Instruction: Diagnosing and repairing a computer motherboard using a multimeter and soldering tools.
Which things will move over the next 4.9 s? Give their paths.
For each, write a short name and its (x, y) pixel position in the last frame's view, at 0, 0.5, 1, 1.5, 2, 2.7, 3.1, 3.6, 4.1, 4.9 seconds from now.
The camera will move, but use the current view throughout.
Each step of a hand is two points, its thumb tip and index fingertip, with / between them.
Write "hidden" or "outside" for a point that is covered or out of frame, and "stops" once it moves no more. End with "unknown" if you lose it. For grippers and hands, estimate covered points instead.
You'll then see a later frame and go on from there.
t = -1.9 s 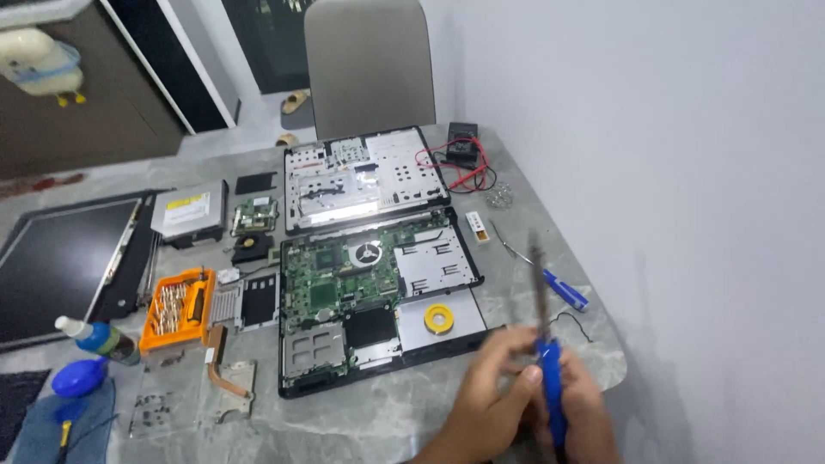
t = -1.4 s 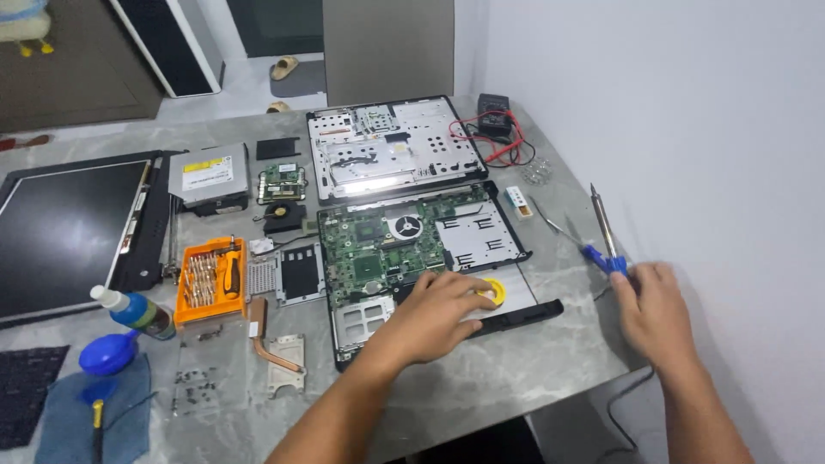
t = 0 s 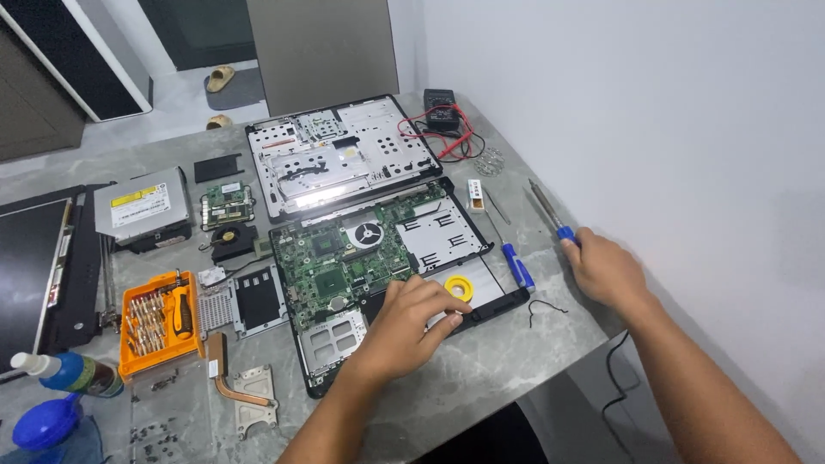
blue-handled soldering iron: (566, 235) (567, 238) (576, 255) (588, 271) (600, 275) (593, 243) (572, 223) (543, 202) (564, 219) (516, 107)
left hand: (459, 318)/(467, 314) (462, 320)/(469, 318) (462, 323)/(468, 317) (464, 324)/(467, 322) (465, 327)/(469, 323) (467, 324)/(475, 322) (468, 322)/(475, 321) (537, 319)/(549, 308) (596, 285)/(586, 263) (524, 143)/(547, 158)
right hand: (566, 243)/(576, 251) (565, 244)/(581, 252) (562, 252)/(584, 248) (570, 275)/(598, 277) (614, 304)/(606, 284) (618, 288)/(603, 275) (598, 269)/(585, 262) (584, 254)/(577, 241) (588, 251)/(598, 244) (597, 394)/(595, 426)

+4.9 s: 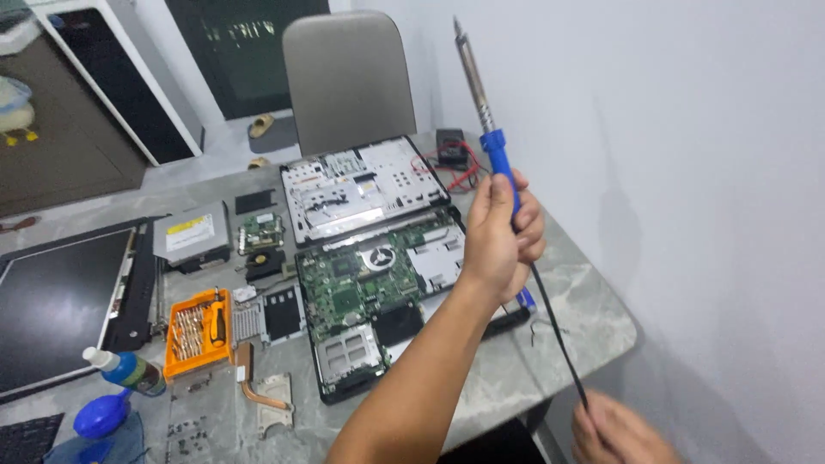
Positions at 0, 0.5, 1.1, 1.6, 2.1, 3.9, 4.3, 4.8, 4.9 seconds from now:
blue-handled soldering iron: (494, 144) (443, 169) (377, 279) (484, 282) (568, 247) (562, 251) stops
black twist tie: (544, 324) (544, 324) (544, 324) (544, 324) (544, 324) (544, 324) (544, 324) (546, 346) (542, 345)
left hand: (500, 173)/(522, 185) (436, 195)/(472, 205) (412, 320)/(416, 338) (509, 290)/(513, 314) (528, 297)/(521, 287) outside (333, 426)/(342, 419) (323, 417)/(330, 412) (323, 420)/(331, 414)

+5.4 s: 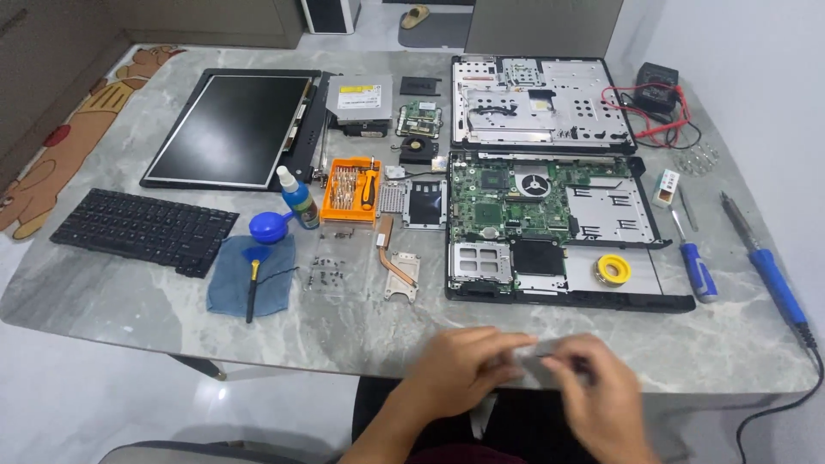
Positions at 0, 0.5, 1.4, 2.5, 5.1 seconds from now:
black twist tie: (535, 352) (414, 311) hidden hidden hidden
yellow solder wire spool: (612, 269) (606, 273) (603, 261) (265, 166) (267, 205)
left hand: (520, 372)/(534, 343) (394, 310)/(405, 310) (188, 263)/(180, 250) (221, 257)/(219, 242) (475, 276)/(430, 284)
right hand: (546, 363)/(556, 359) (576, 285)/(590, 267) (592, 275)/(595, 251) (250, 177)/(239, 152) (645, 99)/(653, 98)

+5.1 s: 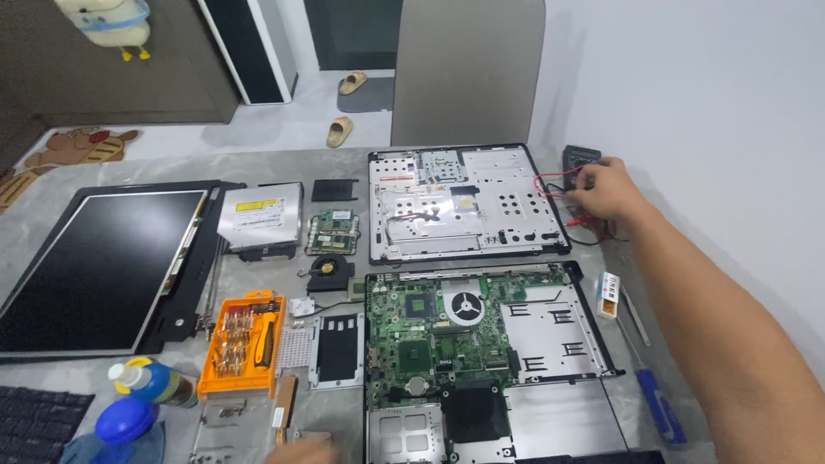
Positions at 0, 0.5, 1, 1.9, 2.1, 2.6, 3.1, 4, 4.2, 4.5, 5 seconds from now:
black digital multimeter: (583, 171) (583, 172) (613, 122) (319, 370) (348, 357) (374, 370) (305, 341) (408, 383) (411, 384) (413, 388) (377, 362)
red test probe with lead: (583, 220) (583, 220) (594, 171) outside outside outside outside stops
black test probe with lead: hidden hidden hidden hidden outside outside outside (429, 407) (424, 421) (427, 427) (660, 366)
left hand: (404, 447)/outside (413, 407)/(422, 415) (403, 400)/(405, 400) (337, 417)/(403, 412) (357, 398)/(387, 361) (384, 415)/(385, 365) (331, 375)/(332, 343) (416, 453)/(411, 399) (414, 442)/(407, 390) (424, 445)/(413, 384) outside/(351, 343)
right hand: (570, 195)/(577, 193) (561, 189)/(590, 201) (602, 145)/(638, 153) (343, 446)/outside outside outside outside (425, 393)/(425, 374) (419, 393)/(426, 382) (409, 400)/(427, 394) (677, 392)/(674, 381)

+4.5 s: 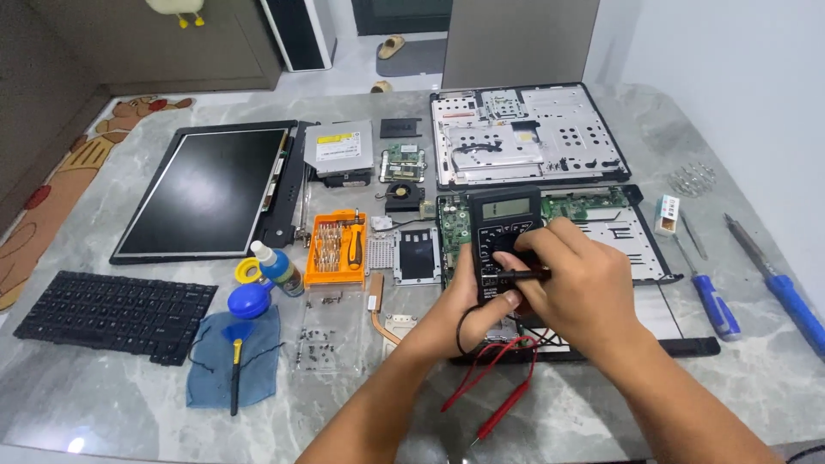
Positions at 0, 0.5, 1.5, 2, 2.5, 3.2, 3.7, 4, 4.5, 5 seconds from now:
black digital multimeter: (509, 245) (475, 230) (449, 229) (416, 321) (631, 312) (620, 286) stops
red test probe with lead: (503, 410) (503, 410) (589, 409) (770, 401) outside outside outside (638, 316) (522, 265) (458, 240)
black test probe with lead: (521, 275) (734, 211) (606, 381) hidden hidden outside outside (613, 314) (516, 240) (524, 230)
left hand: (516, 293)/(504, 250) (486, 315)/(444, 226) (460, 272)/(448, 231) (422, 361)/(393, 318) (643, 363)/(616, 279) (659, 337)/(624, 255) (640, 317)/(623, 256) (566, 323)/(572, 310) (501, 280)/(506, 258) (439, 233)/(435, 233)
right hand: (505, 255)/(521, 249) (749, 229)/(747, 220) (590, 422)/(600, 407) (774, 352)/(775, 369) outside outside outside/(824, 285) (595, 315)/(576, 276) (510, 239)/(485, 224) (511, 224)/(495, 220)

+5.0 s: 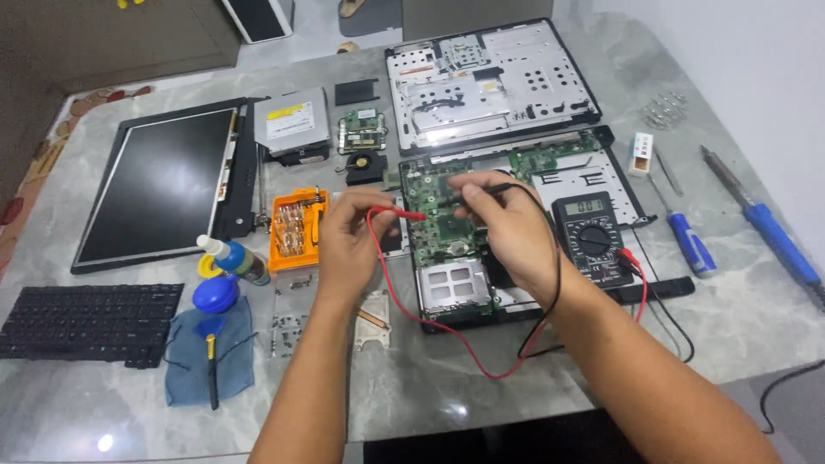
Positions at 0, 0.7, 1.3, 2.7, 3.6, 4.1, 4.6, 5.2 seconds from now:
red test probe with lead: (402, 214) (405, 224) (411, 225) (423, 237) (421, 235) (425, 236) (424, 235) (409, 226)
black test probe with lead: (482, 192) (468, 211) (466, 209) stops
left hand: (390, 207)/(387, 207) (393, 212)/(391, 212) (403, 215)/(401, 218) (433, 238)/(432, 236) (428, 235)/(427, 232) (434, 238)/(431, 236) (431, 234)/(429, 233) (410, 222)/(406, 223)
right hand: (467, 187)/(452, 185) (460, 218)/(463, 209) (454, 214)/(461, 209) (452, 205)/(462, 207) (450, 208)/(461, 209) (449, 207)/(459, 207) (452, 206)/(463, 205) (457, 205)/(464, 204)

